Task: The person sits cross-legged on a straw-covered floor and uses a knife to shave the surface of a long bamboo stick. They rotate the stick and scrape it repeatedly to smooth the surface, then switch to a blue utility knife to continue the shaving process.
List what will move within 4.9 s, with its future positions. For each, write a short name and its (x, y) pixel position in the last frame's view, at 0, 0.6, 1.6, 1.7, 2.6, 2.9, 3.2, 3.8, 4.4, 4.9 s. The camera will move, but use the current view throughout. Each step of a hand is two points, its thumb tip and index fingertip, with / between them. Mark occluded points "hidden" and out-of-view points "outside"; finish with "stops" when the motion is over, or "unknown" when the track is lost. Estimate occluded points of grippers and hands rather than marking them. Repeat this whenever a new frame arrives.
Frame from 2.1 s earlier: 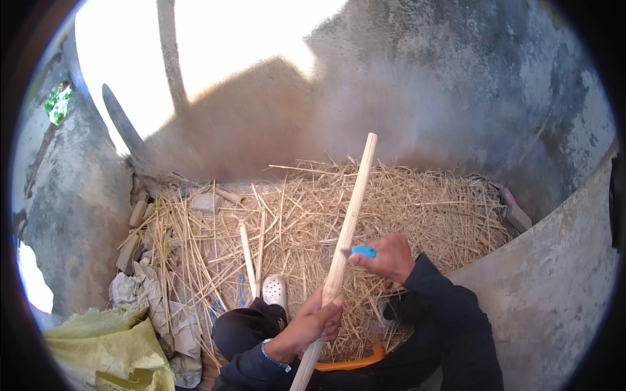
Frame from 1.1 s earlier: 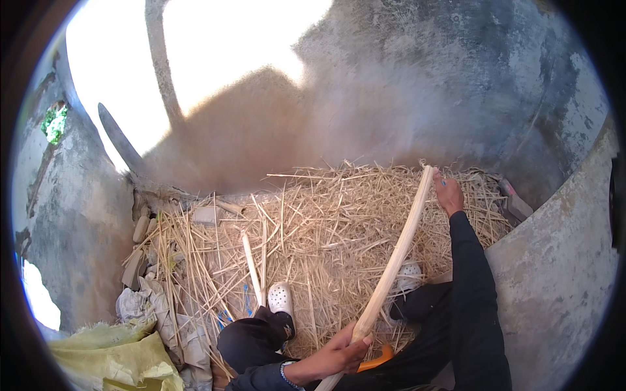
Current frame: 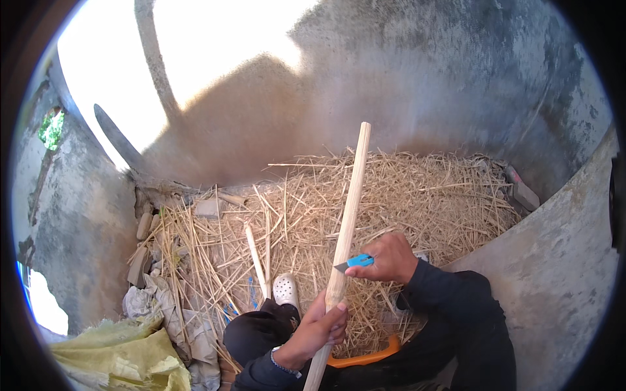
long flat bamboo strip: (341, 254) (342, 256) (363, 244) (360, 239) (357, 243) (360, 244) (366, 250) (354, 249) (378, 252) (344, 242)
blue utility knife: (357, 262) (370, 219) (394, 212) (378, 233) (383, 213) (384, 218) (398, 193) (381, 208) (422, 169) (407, 193)
left hand: (347, 301)/(347, 294) (347, 305)/(347, 297) (366, 268)/(368, 272) (367, 259)/(369, 262) (357, 269)/(366, 271) (358, 274)/(368, 275) (366, 287)/(371, 284) (357, 290)/(360, 286) (371, 315)/(375, 309) (337, 288)/(351, 283)
right hand: (347, 275)/(375, 262) (362, 223)/(390, 225) (384, 216)/(406, 224) (370, 242)/(393, 237) (371, 222)/(392, 225) (371, 226)/(390, 229) (387, 197)/(402, 210) (367, 219)/(387, 223) (409, 166)/(425, 185) (394, 194)/(413, 210)

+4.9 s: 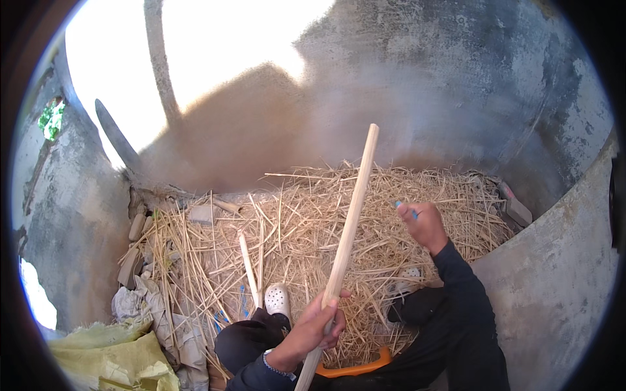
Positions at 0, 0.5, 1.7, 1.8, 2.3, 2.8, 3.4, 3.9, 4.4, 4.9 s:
long flat bamboo strip: (343, 255) (362, 251) (348, 268) (324, 269) (342, 271) (336, 273) (338, 270) (342, 272) (346, 270) (352, 269)
blue utility knife: (407, 209) (379, 247) (440, 187) (383, 227) (356, 270) (360, 256) (360, 262) (375, 228) (367, 246) (402, 195)
left hand: (335, 300)/(349, 296) (358, 270)/(375, 271) (337, 301)/(353, 301) (322, 292)/(337, 292) (341, 298)/(346, 291) (335, 302)/(333, 285) (337, 309)/(332, 291) (334, 310)/(330, 294) (336, 312)/(331, 297) (334, 322)/(333, 303)
right hand: (395, 210)/(411, 225) (370, 247)/(391, 246) (431, 183)/(442, 207) (370, 231)/(390, 240) (344, 278)/(371, 272) (349, 263)/(374, 257) (352, 265)/(374, 263) (361, 240)/(384, 245) (356, 252)/(384, 254) (393, 196)/(411, 209)

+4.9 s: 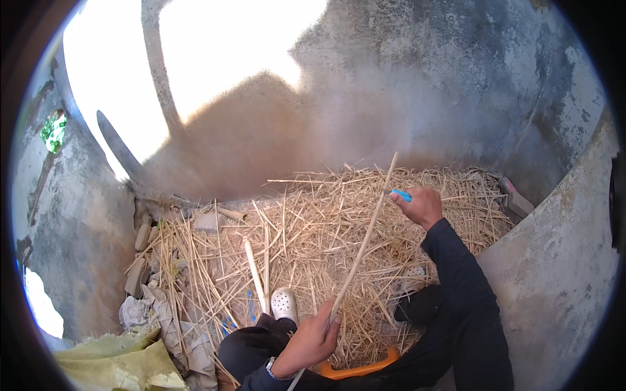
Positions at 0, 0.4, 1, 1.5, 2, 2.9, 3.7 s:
long flat bamboo strip: (354, 269) (348, 269) (370, 270) (370, 270) (339, 273) stops
blue utility knife: (400, 195) (421, 200) (459, 173) (421, 191) (410, 205) (357, 268) (364, 242)
left hand: (339, 321)/(337, 303) (337, 314)/(337, 300) (344, 333)/(342, 313) (341, 337)/(338, 314) (332, 319)/(336, 307) (336, 317)/(339, 305) (337, 313)/(336, 299)
right hand: (390, 196)/(410, 208) (407, 195)/(422, 214) (452, 169)/(457, 193) (408, 193)/(430, 206) (398, 205)/(419, 221) (347, 279)/(375, 269) (356, 250)/(384, 243)

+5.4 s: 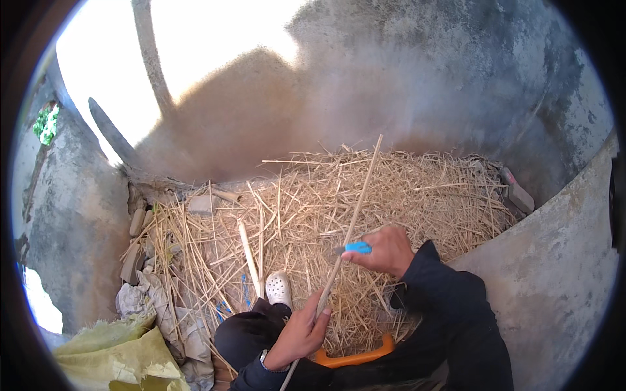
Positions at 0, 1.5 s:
blue utility knife: (355, 248) (401, 197)
right hand: (348, 253)/(378, 247) (388, 200)/(405, 214)

